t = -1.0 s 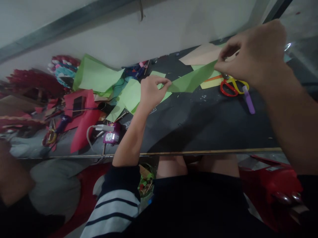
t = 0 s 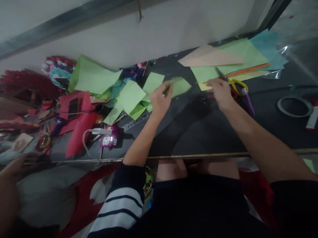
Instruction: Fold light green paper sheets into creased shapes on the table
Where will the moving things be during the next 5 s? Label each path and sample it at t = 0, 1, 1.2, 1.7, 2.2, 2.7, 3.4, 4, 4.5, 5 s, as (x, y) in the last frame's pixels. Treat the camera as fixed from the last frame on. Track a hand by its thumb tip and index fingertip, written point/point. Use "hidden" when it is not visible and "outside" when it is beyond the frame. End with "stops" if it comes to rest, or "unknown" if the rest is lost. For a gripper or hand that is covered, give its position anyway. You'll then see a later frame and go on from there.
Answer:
light green creased paper sheet: (179, 87) (186, 81) (180, 87) (179, 88) (189, 82) (193, 84) (187, 85) (186, 93) (181, 90) (182, 98)
left hand: (174, 84)/(174, 85) (164, 87)/(165, 83) (162, 88)/(168, 89) (166, 87)/(164, 84) (186, 80)/(186, 84) (188, 80)/(187, 83) (185, 103)/(184, 93) (182, 95)/(170, 109) (178, 93)/(175, 104) (179, 97)/(183, 90)

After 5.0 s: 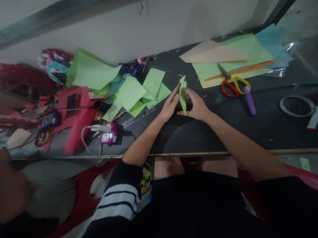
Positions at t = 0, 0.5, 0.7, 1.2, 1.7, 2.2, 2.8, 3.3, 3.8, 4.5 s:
light green creased paper sheet: (183, 95) (176, 92) (179, 93) (184, 97) (185, 92) (180, 87) (175, 96) (178, 92) (184, 100) (184, 86)
left hand: (180, 94)/(184, 87) (170, 90)/(173, 96) (177, 95)/(176, 100) (177, 94)/(167, 100) (171, 91)/(171, 91) (167, 89)/(171, 87) (153, 84)/(175, 83) (155, 84)/(176, 85) (175, 89)/(183, 98) (183, 95)/(178, 100)
right hand: (176, 113)/(177, 92) (178, 109)/(180, 97) (180, 102)/(184, 90) (184, 97)/(188, 86) (192, 92)/(197, 87) (188, 103)/(179, 89) (185, 106)/(169, 105) (184, 107)/(175, 103) (182, 104)/(189, 85) (177, 101)/(183, 98)

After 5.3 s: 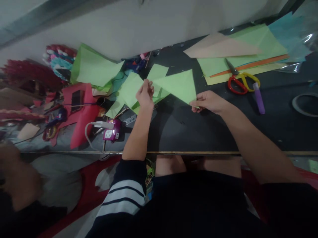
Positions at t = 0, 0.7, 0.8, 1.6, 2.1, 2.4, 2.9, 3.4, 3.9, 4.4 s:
light green creased paper sheet: (181, 85) (184, 78) (183, 79) (181, 81) (181, 84) (184, 86) (183, 79) (181, 83) (182, 91) (185, 86)
left hand: (146, 80)/(150, 80) (181, 90)/(180, 92) (177, 86)/(175, 89) (145, 77)/(148, 79) (187, 92)/(183, 84) (190, 102)/(182, 92) (173, 85)/(171, 87) (170, 83)/(167, 87) (172, 84)/(170, 89) (179, 89)/(178, 92)
right hand: (182, 105)/(191, 105) (180, 102)/(187, 104) (180, 104)/(187, 105) (182, 104)/(188, 105) (184, 106)/(185, 106) (180, 100)/(186, 85) (196, 81)/(204, 90) (197, 84)/(201, 78) (198, 94)/(185, 86) (197, 97)/(198, 94)

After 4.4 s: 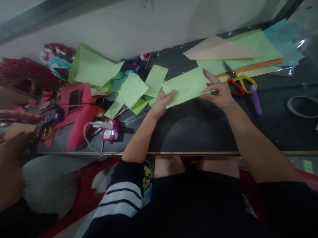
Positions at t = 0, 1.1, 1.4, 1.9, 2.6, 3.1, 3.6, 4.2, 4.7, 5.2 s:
light green creased paper sheet: (185, 87) (187, 109) (188, 110) (188, 110) (186, 103) (187, 102) (185, 109) (184, 108) stops
left hand: (179, 89)/(178, 92) (193, 103)/(191, 102) (195, 107)/(192, 104) (195, 106)/(191, 104) (186, 97)/(185, 97) (191, 96)/(185, 98) (185, 88)/(182, 92) (183, 87)/(182, 90) (181, 87)/(181, 93) (182, 88)/(181, 90)
right hand: (197, 97)/(197, 95) (188, 91)/(190, 92) (186, 92)/(191, 95) (186, 91)/(190, 94) (191, 89)/(194, 95) (194, 86)/(196, 94) (186, 92)/(193, 99) (186, 91)/(190, 97) (187, 92)/(190, 97) (190, 90)/(189, 95)

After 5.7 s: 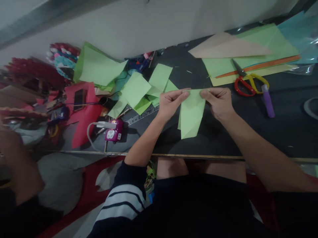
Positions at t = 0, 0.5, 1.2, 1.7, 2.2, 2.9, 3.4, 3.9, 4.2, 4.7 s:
light green creased paper sheet: (192, 112) (191, 112) (188, 109) (190, 116) (191, 107) (184, 95) (207, 72) (203, 71) (209, 66) (207, 66)
left hand: (192, 90)/(189, 90) (191, 89)/(189, 90) (186, 88)/(186, 89) (204, 94)/(200, 97) (192, 80)/(191, 83) (179, 65)/(179, 67) (194, 85)/(191, 92) (192, 91)/(191, 95) (193, 85)/(191, 95) (199, 96)/(193, 99)
right hand: (198, 90)/(196, 94) (199, 91)/(197, 96) (194, 89)/(197, 98) (188, 95)/(196, 103) (189, 94)/(195, 103) (193, 90)/(196, 83) (198, 79)/(201, 91) (190, 91)/(197, 94) stops

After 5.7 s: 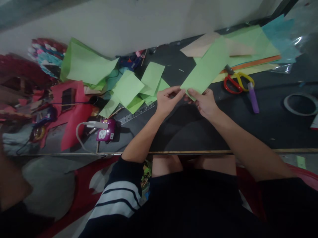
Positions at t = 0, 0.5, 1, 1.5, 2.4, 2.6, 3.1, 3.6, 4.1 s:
light green creased paper sheet: (206, 68) (204, 66) (196, 66) (206, 63) (204, 66) (204, 69) (188, 99) (187, 102) (186, 102)
left hand: (187, 89)/(185, 92) (181, 83)/(176, 88) (177, 83)/(174, 88) (189, 91)/(186, 93) (194, 91)/(187, 99) (195, 93)/(186, 100) (185, 82)/(181, 88) (186, 83)/(181, 92) (184, 82)/(180, 91)
right hand: (185, 88)/(185, 92) (185, 89)/(185, 95) (181, 89)/(185, 95) (186, 83)/(190, 94) (216, 67)/(210, 73) (228, 63)/(215, 67) (194, 80)/(196, 85) (191, 80)/(195, 88) (192, 81)/(196, 89)

